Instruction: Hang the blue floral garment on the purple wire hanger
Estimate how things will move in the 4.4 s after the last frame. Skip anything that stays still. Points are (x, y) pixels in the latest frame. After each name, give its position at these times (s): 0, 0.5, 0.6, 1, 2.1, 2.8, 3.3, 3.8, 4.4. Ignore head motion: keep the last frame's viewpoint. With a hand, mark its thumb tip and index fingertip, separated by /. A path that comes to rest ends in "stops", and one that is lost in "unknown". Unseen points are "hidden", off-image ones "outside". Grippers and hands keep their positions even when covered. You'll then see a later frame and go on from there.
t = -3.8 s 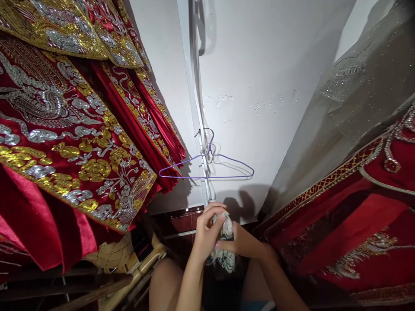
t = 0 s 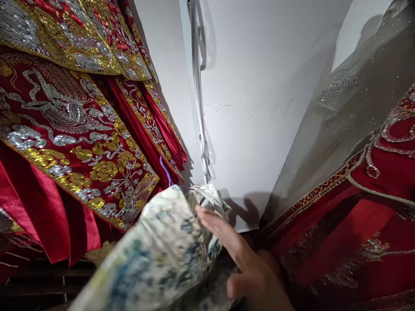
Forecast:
blue floral garment: (172, 255) (197, 220) (202, 224) (198, 217) (202, 209) (192, 209) (216, 215) (217, 256) (194, 234)
purple wire hanger: hidden hidden hidden (193, 172) (193, 172) (193, 172) (193, 172) (193, 172) (204, 175)
right hand: (234, 299)/(204, 220) (250, 244)/(230, 230) (240, 234)/(229, 239) (215, 231)/(219, 245) (206, 176)/(203, 183) (208, 213)/(211, 226) (222, 228)/(227, 243) (219, 234)/(221, 235) (221, 196)/(224, 198)

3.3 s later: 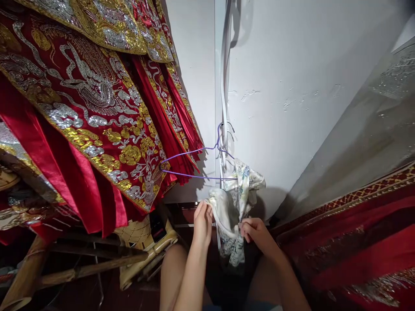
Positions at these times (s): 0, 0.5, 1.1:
blue floral garment: (233, 207) (235, 247) (211, 222)
purple wire hanger: (214, 161) (214, 161) (231, 165)
left hand: (207, 200)/(208, 204) (235, 222)/(239, 218) (186, 216)/(184, 221)
right hand: (239, 220)/(244, 235) (238, 226)/(240, 227) (240, 188)/(243, 191)

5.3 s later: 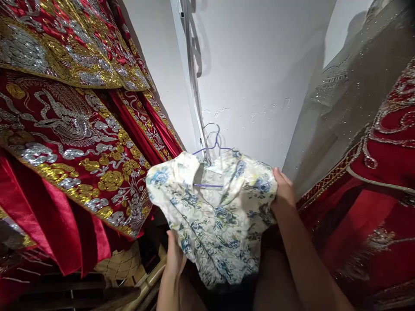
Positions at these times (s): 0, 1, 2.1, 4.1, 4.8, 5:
blue floral garment: (214, 216) (201, 222) (227, 200) (242, 232) (217, 251) (210, 234)
purple wire hanger: (215, 162) (208, 175) stops
left hand: (177, 225)/(187, 219) (214, 261)/(211, 248) (226, 244)/(223, 254) (232, 220)/(233, 211) (197, 261)/(191, 264) (180, 232)/(181, 235)
right hand: (270, 166)/(264, 171) (214, 241)/(229, 258) (223, 214)/(221, 227) (247, 218)/(234, 218) (235, 203)/(229, 198) (227, 194)/(219, 182)

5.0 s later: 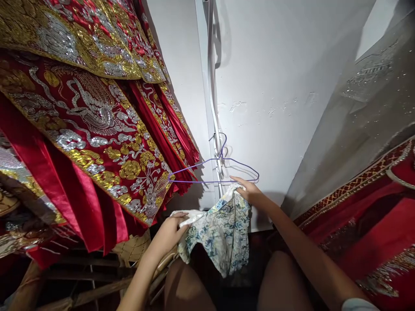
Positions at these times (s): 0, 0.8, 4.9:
blue floral garment: (220, 229) (226, 219) (217, 219)
purple wire hanger: (218, 169) (232, 171) (224, 164)
left hand: (191, 224)/(192, 226) (191, 212)/(188, 215) (212, 246)/(211, 241)
right hand: (239, 190)/(230, 179) (255, 189)/(253, 189) (230, 235)/(235, 246)

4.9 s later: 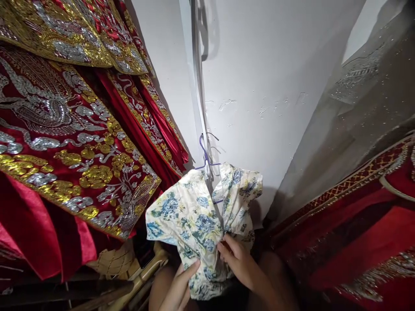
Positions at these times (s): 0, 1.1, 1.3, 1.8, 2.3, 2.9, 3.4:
blue floral garment: (204, 226) (213, 212) (216, 224) (205, 208) (227, 208) (223, 265) (212, 246)
left hand: (198, 257)/(198, 250) (213, 232)/(217, 228) (206, 192)/(208, 184) (148, 187)/(151, 187) (197, 218)/(195, 219) (222, 226)/(223, 223) (196, 252)/(195, 259)
right hand: (218, 245)/(223, 256) (211, 180)/(209, 190) (211, 188)/(210, 199) (214, 217)/(216, 229) (238, 244)/(245, 260) (220, 256)/(213, 247) (230, 189)/(227, 188)

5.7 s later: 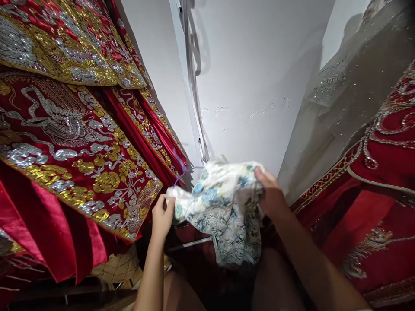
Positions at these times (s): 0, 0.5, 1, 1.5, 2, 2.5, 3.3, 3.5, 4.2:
blue floral garment: (226, 207) (176, 263) (211, 207) (211, 219) (207, 218) (207, 211) (214, 217) (208, 212) (231, 206)
purple wire hanger: (188, 176) (181, 219) (219, 161) (211, 179) stops
right hand: (254, 172)/(246, 169) (230, 208)/(226, 210) (271, 175)/(266, 178) (255, 216)/(256, 217) (221, 244)/(230, 255) (217, 248)/(218, 261) (212, 189)/(212, 200) (213, 198)/(215, 208) (241, 226)/(247, 241)

